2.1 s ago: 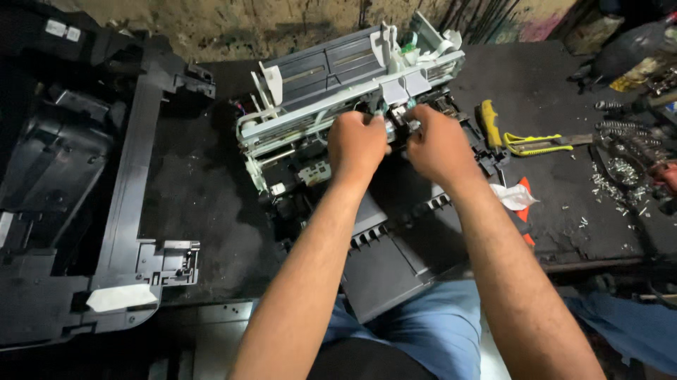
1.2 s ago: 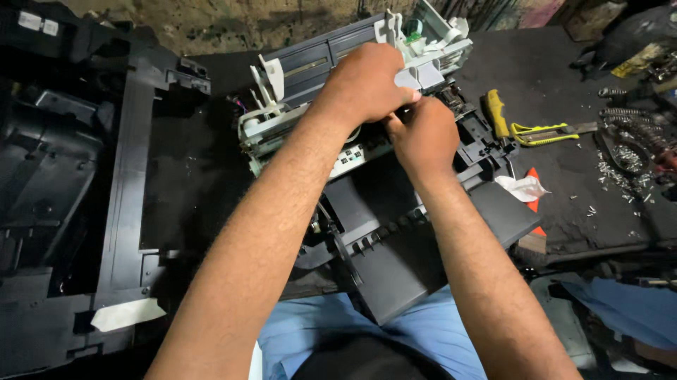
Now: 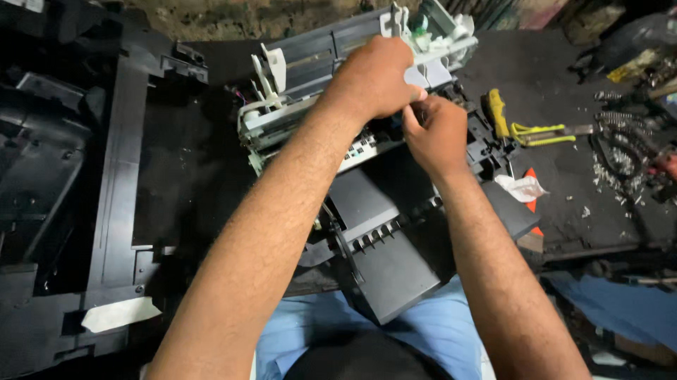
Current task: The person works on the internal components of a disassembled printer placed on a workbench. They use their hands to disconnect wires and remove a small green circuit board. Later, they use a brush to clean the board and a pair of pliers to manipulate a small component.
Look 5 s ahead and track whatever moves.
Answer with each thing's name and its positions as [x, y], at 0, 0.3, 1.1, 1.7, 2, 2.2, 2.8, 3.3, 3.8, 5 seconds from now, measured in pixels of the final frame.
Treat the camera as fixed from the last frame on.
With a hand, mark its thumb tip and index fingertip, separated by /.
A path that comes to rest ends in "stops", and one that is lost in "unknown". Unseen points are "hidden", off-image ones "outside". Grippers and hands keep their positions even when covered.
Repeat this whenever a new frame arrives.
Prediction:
disassembled printer with black front tray: [368, 160] [368, 160] [368, 160] [368, 160] [368, 160] [368, 160] [368, 160] [372, 161] [365, 160] [333, 143]
small green and white component: hidden [398, 120] [401, 117] [458, 145] [473, 173] [449, 201] [408, 213] [399, 203] [392, 241] [335, 221]
left hand: [414, 95]/[393, 86] [418, 94]/[393, 86] [424, 95]/[407, 64] [428, 105]/[412, 54] [464, 165]/[453, 161] [451, 185]/[444, 192] [425, 214]/[411, 204] [410, 206]/[405, 195] [401, 253]/[398, 229] [348, 226]/[345, 215]
right hand: [406, 109]/[411, 121] [404, 119]/[414, 123] [407, 125]/[419, 129] [454, 161]/[461, 135] [464, 194]/[472, 164] [443, 206]/[446, 186] [537, 219]/[548, 200] [558, 185]/[540, 197] [523, 201]/[516, 188] [498, 199]/[496, 176]

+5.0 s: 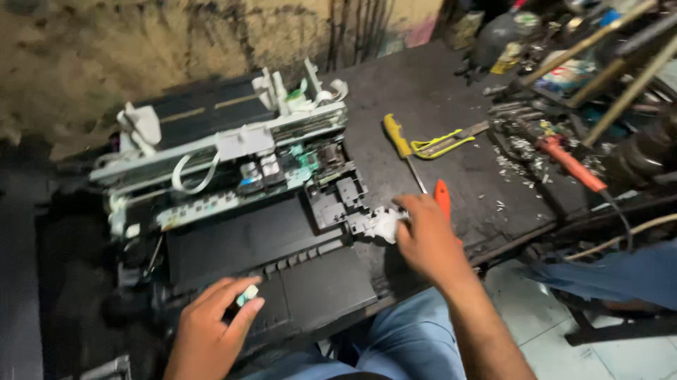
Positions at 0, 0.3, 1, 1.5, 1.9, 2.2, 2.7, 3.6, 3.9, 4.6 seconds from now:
small green and white component: [248, 296] [264, 305] [464, 176] [460, 176] [466, 177] [486, 150] [344, 244] [289, 277] [281, 273] hidden
crumpled white tissue: [385, 224] [385, 224] [385, 224] [385, 224] [385, 224] [385, 224] [388, 219] [370, 226] [395, 222] [330, 289]
left hand: [258, 298]/[260, 284] [279, 304]/[282, 288] [460, 185]/[458, 173] [464, 186]/[464, 171] [470, 190]/[469, 171] [491, 165]/[488, 153] [340, 244]/[351, 225] [289, 290]/[293, 267] [280, 286]/[285, 253] [342, 301]/[337, 272]
right hand: [402, 223]/[395, 201] [407, 228]/[406, 205] [521, 273]/[521, 257] [527, 307]/[525, 295] [520, 291]/[517, 277] [517, 285]/[516, 270] [396, 225]/[392, 200] [408, 224]/[400, 205] [442, 228]/[427, 208] [350, 300]/[336, 291]

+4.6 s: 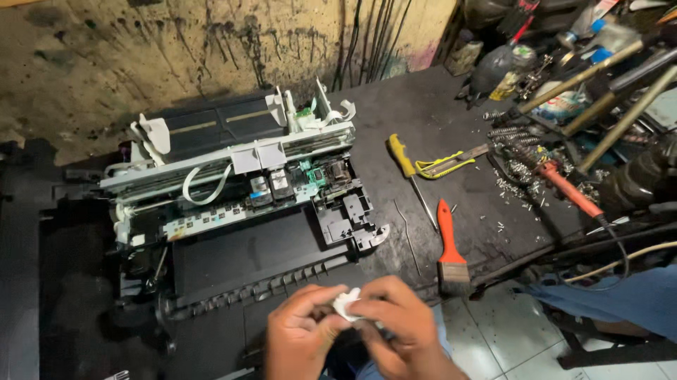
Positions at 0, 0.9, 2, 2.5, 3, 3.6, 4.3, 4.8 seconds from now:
small green and white component: hidden [317, 367] [274, 221] [284, 253] [380, 324] [393, 312] [394, 302] [403, 293]
crumpled white tissue: [347, 304] [405, 186] [493, 166] [450, 148] stops
yellow utility knife: [450, 163] [450, 163] [450, 163] [450, 163] [450, 163] [450, 163] [468, 154] [484, 293]
left hand: [351, 316]/[345, 287] [325, 364]/[321, 348] [286, 232]/[266, 213] [291, 262]/[272, 247] [384, 329]/[383, 308] [397, 317]/[399, 298] [395, 311]/[399, 289] [404, 301]/[405, 282]
right hand: [361, 315]/[348, 306] [412, 199]/[408, 190] [506, 179]/[507, 171] [467, 166]/[461, 150] [519, 211]/[515, 193] [459, 177]/[479, 163] [453, 151]/[479, 134] [487, 268]/[476, 249]

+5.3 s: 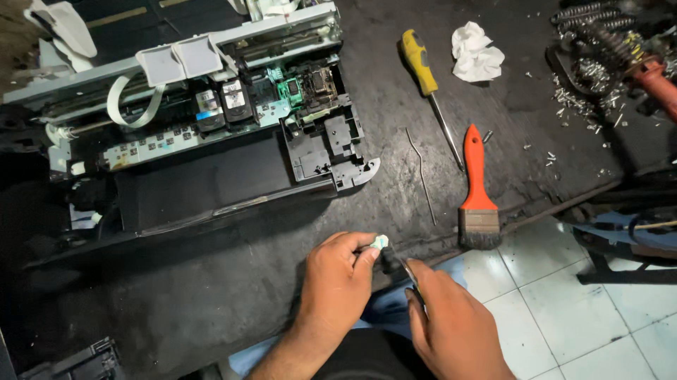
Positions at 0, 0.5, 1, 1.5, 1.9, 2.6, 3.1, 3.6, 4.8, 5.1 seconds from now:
small green and white component: [380, 243] [382, 239] [383, 237] [381, 237] [381, 235] [379, 237] [380, 235] [379, 234] [376, 238] [392, 253]
yellow utility knife: [410, 283] [390, 272] [389, 271] [388, 270] [389, 269] [401, 266] [391, 265] [389, 263] [398, 269] [420, 279]
left hand: [373, 251]/[378, 240] [374, 247]/[377, 240] [372, 245]/[376, 238] [371, 245]/[377, 242] [370, 245]/[378, 242] [370, 245]/[376, 243] [368, 245]/[378, 242] [368, 246]/[375, 245] [368, 246]/[374, 245] [376, 263]/[384, 256]
right hand: [412, 303]/[411, 268] [399, 296]/[404, 280] [400, 296]/[401, 277] [399, 293]/[400, 272] [398, 293]/[403, 281] [398, 291]/[409, 275] [402, 291]/[405, 282] [399, 292]/[405, 282] [400, 284]/[407, 266] [397, 261]/[393, 248]

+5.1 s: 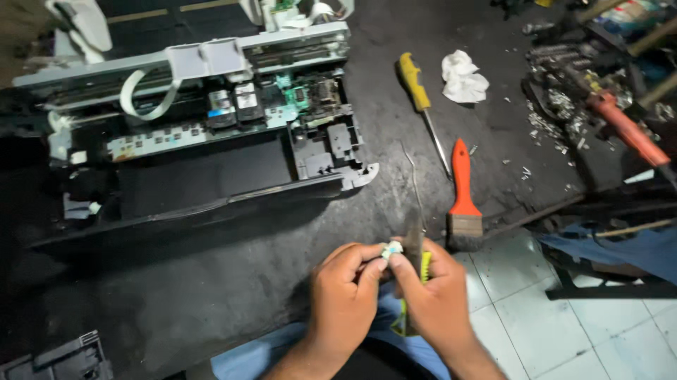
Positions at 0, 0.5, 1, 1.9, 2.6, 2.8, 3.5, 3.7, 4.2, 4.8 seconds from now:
small green and white component: [391, 250] [385, 258] [363, 255] [363, 252] [355, 248] [360, 246] [355, 252] [354, 252] stops
yellow utility knife: [415, 277] [410, 249] [385, 246] [590, 238] [431, 210] [433, 207] [381, 294] [373, 295] [370, 276] [362, 276]
orange-handled paintbrush: [463, 196] [463, 196] [463, 196] [563, 184] [406, 184] [409, 180] stops
left hand: [377, 258]/[385, 251] [369, 265]/[373, 234] [358, 260]/[359, 253] [354, 258]/[361, 246] [358, 258]/[354, 250] [358, 257]/[357, 251] [353, 261]/[353, 252] [351, 263]/[351, 257] [352, 266]/[351, 268] [345, 265]/[348, 265]
right hand: [395, 258]/[392, 246] [385, 266]/[388, 230] [373, 268]/[371, 239] [551, 227]/[573, 191] [406, 219]/[423, 192] [404, 213]/[429, 188] [373, 301]/[375, 240] [368, 301]/[373, 243] [377, 302]/[373, 278] [385, 302]/[369, 270]

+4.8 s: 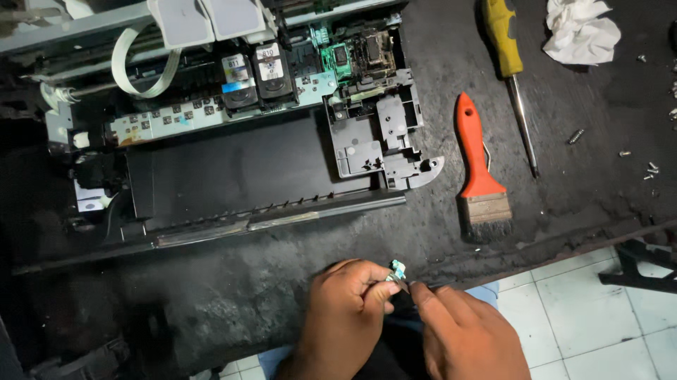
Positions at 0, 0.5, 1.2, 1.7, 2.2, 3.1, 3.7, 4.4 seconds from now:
yellow utility knife: [407, 289] [405, 287] [413, 288] [419, 289] [409, 288] [423, 279] [407, 283] hidden
left hand: [389, 283]/[393, 283] [387, 280]/[388, 279] [384, 283]/[385, 281] [386, 282]/[391, 280] [386, 278]/[390, 279] [382, 279]/[385, 278] [379, 280]/[386, 274] [378, 280]/[377, 282]
right hand: [433, 322]/[417, 284] [430, 324]/[414, 282] [422, 311]/[421, 301] [427, 313]/[429, 297] [420, 315]/[418, 295] [430, 309]/[434, 302] [420, 307]/[426, 310] [418, 305]/[423, 301]

